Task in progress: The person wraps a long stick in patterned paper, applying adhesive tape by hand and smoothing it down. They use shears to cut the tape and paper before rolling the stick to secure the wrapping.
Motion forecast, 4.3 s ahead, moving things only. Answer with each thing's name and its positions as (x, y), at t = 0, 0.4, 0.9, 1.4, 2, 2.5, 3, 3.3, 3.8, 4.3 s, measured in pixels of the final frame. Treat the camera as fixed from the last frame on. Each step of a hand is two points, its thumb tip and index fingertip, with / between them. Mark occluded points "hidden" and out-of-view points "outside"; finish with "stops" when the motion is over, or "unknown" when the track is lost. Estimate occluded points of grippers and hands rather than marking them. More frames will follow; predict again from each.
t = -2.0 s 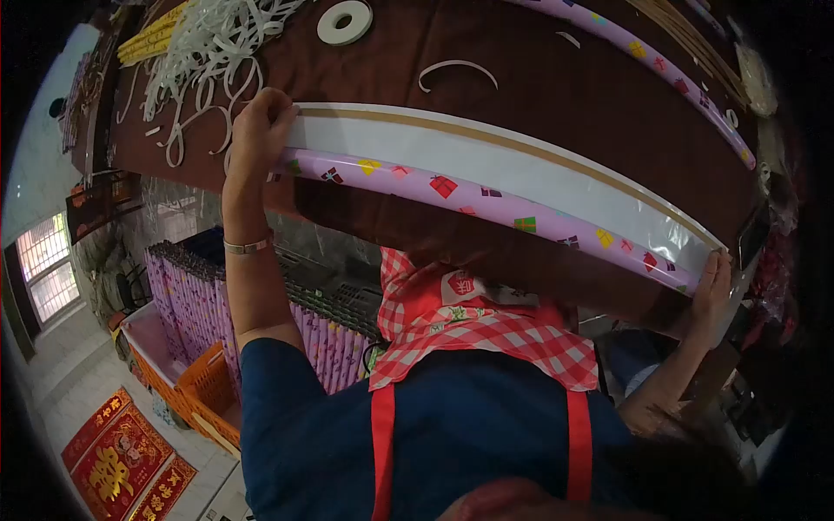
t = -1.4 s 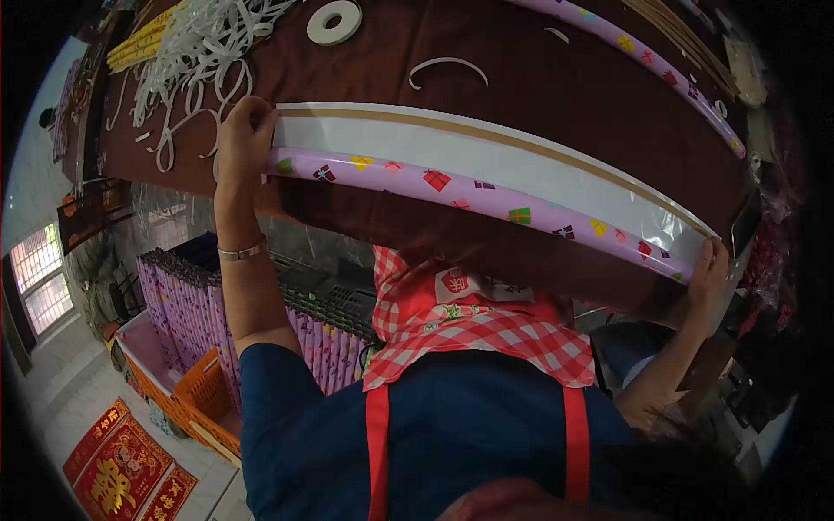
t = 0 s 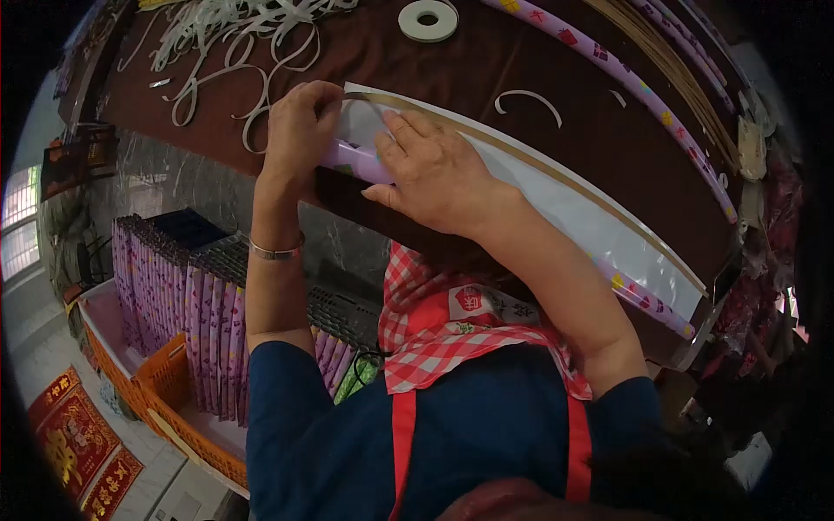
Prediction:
left hand: (334, 104)/(336, 94) (334, 105)/(334, 97) (360, 129)/(362, 124) (338, 89)/(349, 72) (331, 93)/(331, 82) (366, 109)/(370, 97) (369, 133)/(372, 117) (358, 97)/(353, 88) (358, 89)/(349, 84) (363, 91)/(353, 90)
right hand: (376, 190)/(382, 137) (381, 184)/(394, 146) (385, 179)/(394, 147) (382, 176)/(397, 152) (384, 174)/(394, 145) (386, 168)/(391, 116) (386, 168)/(392, 122) stops

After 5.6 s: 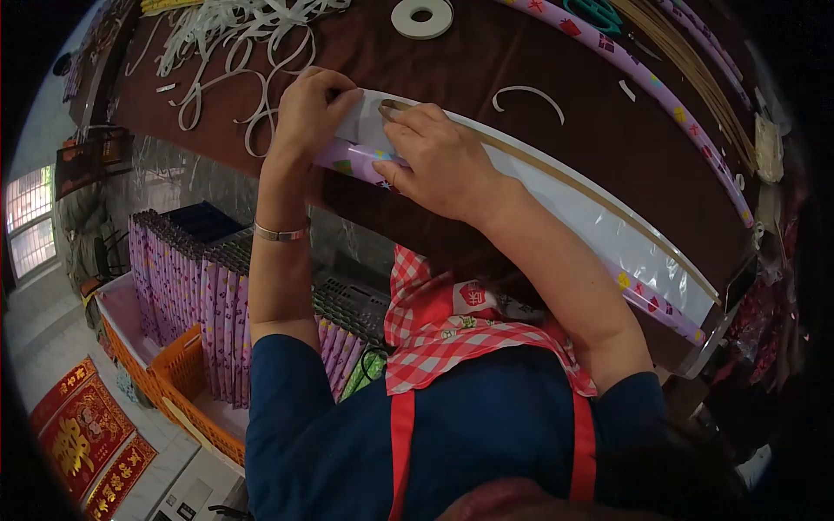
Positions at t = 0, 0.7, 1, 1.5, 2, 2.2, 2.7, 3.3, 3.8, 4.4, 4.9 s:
left hand: (354, 93)/(347, 87) (359, 89)/(350, 85) (353, 85)/(347, 80) (358, 89)/(352, 87) (288, 50)/(284, 50) (277, 39)/(275, 37) (389, 105)/(367, 95) (334, 92)/(331, 94) (327, 91)/(322, 89) (329, 88)/(321, 88) (323, 82)/(309, 80)
right hand: (380, 164)/(388, 126) (382, 165)/(390, 125) (381, 165)/(389, 126) (383, 166)/(389, 129) (382, 166)/(390, 129) (382, 166)/(389, 130) (386, 167)/(388, 139) (384, 168)/(388, 138) (383, 168)/(388, 138) (384, 169)/(389, 141) (384, 168)/(392, 144)

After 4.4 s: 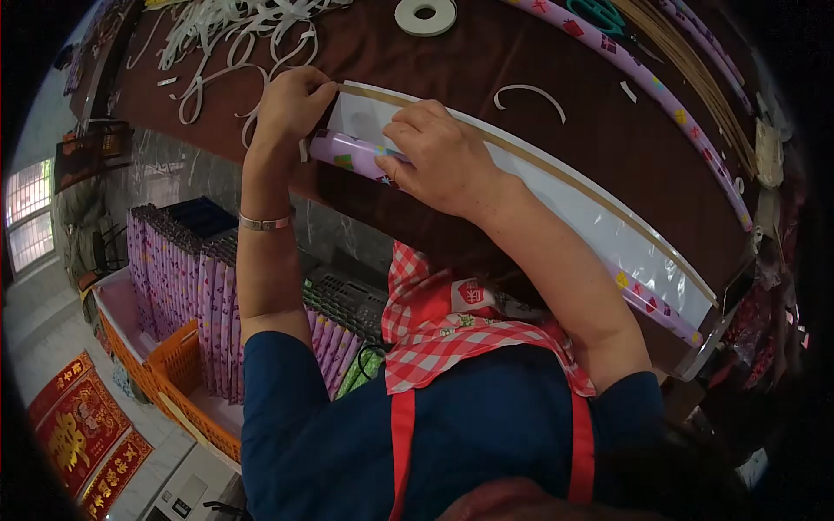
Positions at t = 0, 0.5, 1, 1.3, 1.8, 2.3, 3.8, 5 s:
purple patterned wrapping paper roll: (547, 211) (548, 210) (547, 210) (547, 210) (563, 239) (590, 262) (558, 211) (560, 227)
long thin brown strip: (554, 168) (555, 168) (554, 169) (552, 167) (608, 173) stops
left hand: (331, 83)/(323, 83) (325, 77)/(311, 75) (366, 88)/(327, 69) (340, 82)/(314, 72) (368, 131)/(369, 123) (389, 156)/(391, 132) (386, 136)/(387, 136) (400, 167)/(402, 153)
right hand: (385, 164)/(391, 136) (385, 164)/(393, 140) (386, 164)/(393, 140) (385, 164)/(394, 142) (381, 169)/(390, 148) (524, 255)/(546, 233) (580, 234)/(588, 218) (600, 271)/(624, 266)

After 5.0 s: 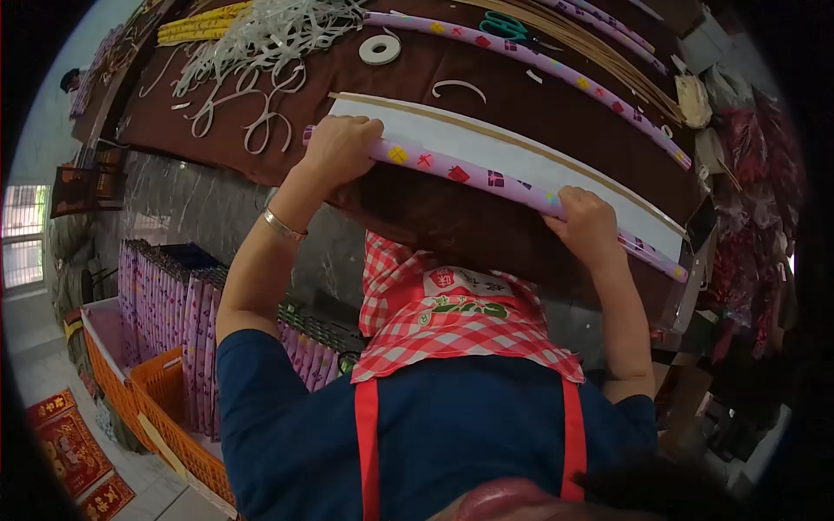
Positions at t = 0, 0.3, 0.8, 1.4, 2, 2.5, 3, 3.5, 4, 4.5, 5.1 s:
purple patterned wrapping paper roll: (495, 178) (523, 160) (508, 131) (500, 159) (505, 175) (526, 182) (519, 192) (494, 201) (481, 195) (487, 199) (493, 199)
left hand: (365, 154)/(366, 140) (382, 135)/(370, 112) (304, 106)/(291, 85) (287, 103)/(275, 85) (424, 165)/(426, 139) (421, 166)/(418, 142) (409, 171)/(407, 147) (410, 188)/(405, 162) (444, 199)/(443, 171) (398, 195)/(392, 149) (354, 178)/(346, 128)
right hand: (546, 218)/(564, 205) (570, 216)/(589, 205) (572, 199)/(592, 193) (534, 196)/(559, 186) (521, 200)/(546, 184) (534, 201)/(561, 192) (599, 241)/(626, 230) (607, 246)/(624, 240) stops

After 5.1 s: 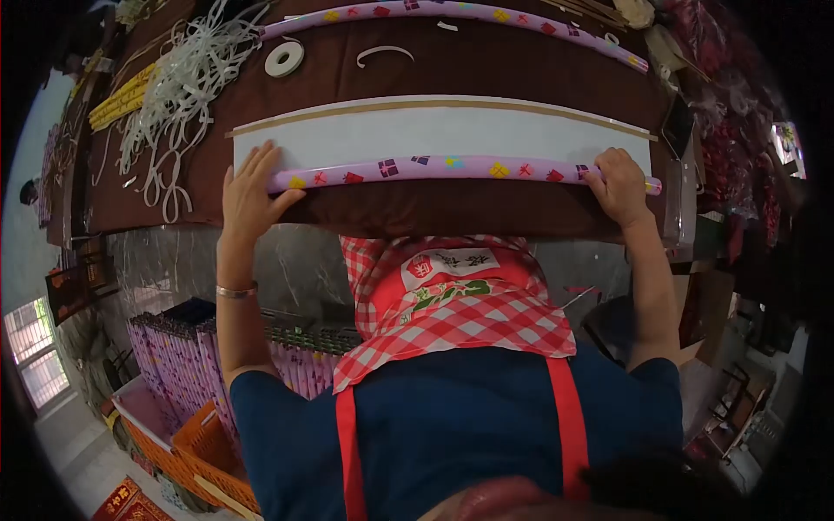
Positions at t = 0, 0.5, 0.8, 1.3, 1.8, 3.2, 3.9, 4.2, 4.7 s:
purple patterned wrapping paper roll: (440, 167) (463, 166) (464, 163) (473, 163) (480, 149) (433, 141) (413, 122) (427, 124) (475, 120)
long thin brown strip: (443, 103) (443, 103) (443, 103) (443, 103) (443, 103) (443, 103) (443, 103) (443, 103) (473, 109)
left hand: (299, 193)/(274, 148) (360, 185)/(359, 157) (355, 185)/(353, 157) (354, 182)/(345, 159) (350, 142)/(346, 115) (392, 113)/(388, 83) (243, 128)/(209, 128) (240, 132)/(217, 141) (229, 130)/(212, 148)
right hand: (582, 174)/(600, 169) (525, 183)/(542, 157) (421, 189)/(425, 161) (564, 183)/(582, 162) (572, 144)/(583, 146) (574, 114)/(582, 109) (578, 112)/(583, 107) (584, 108)/(591, 103) (639, 123)/(651, 126)

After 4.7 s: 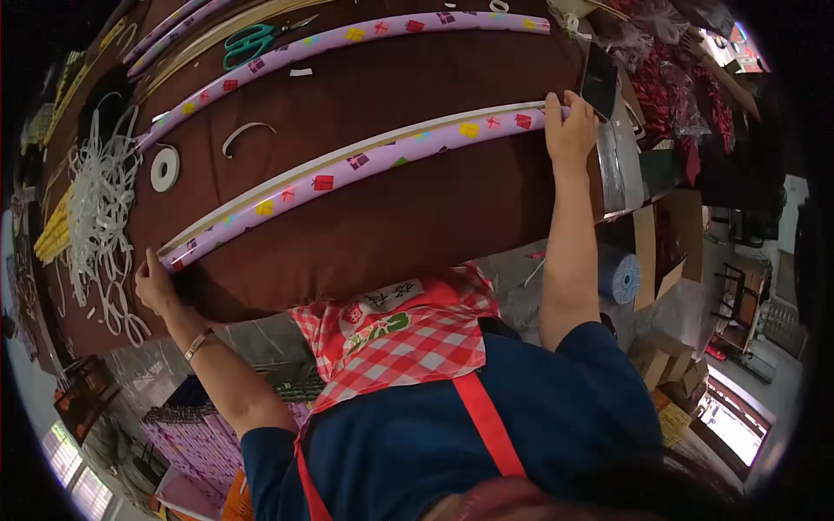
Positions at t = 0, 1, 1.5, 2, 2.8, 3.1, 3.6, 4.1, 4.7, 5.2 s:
purple patterned wrapping paper roll: (358, 165) (348, 170) (336, 178) (329, 179) (329, 175) (327, 173) (323, 169) (346, 151) (284, 147) (334, 215)
left hand: (150, 248)/(144, 264) (150, 254)/(149, 260) (148, 255)/(149, 264) (147, 257)/(149, 266) (151, 259)/(149, 260) (149, 259)/(146, 256) (142, 245)/(139, 242) (126, 219)/(116, 224) (274, 174)/(241, 153) (279, 239)/(263, 228)
right hand: (550, 96)/(565, 92) (563, 99)/(569, 102) (564, 93)/(571, 101) (567, 92)/(574, 99) (566, 91)/(574, 95) (564, 89)/(573, 94) (561, 78)/(571, 84) (550, 65)/(561, 71) (393, 122)/(399, 87) (423, 217)/(426, 181)

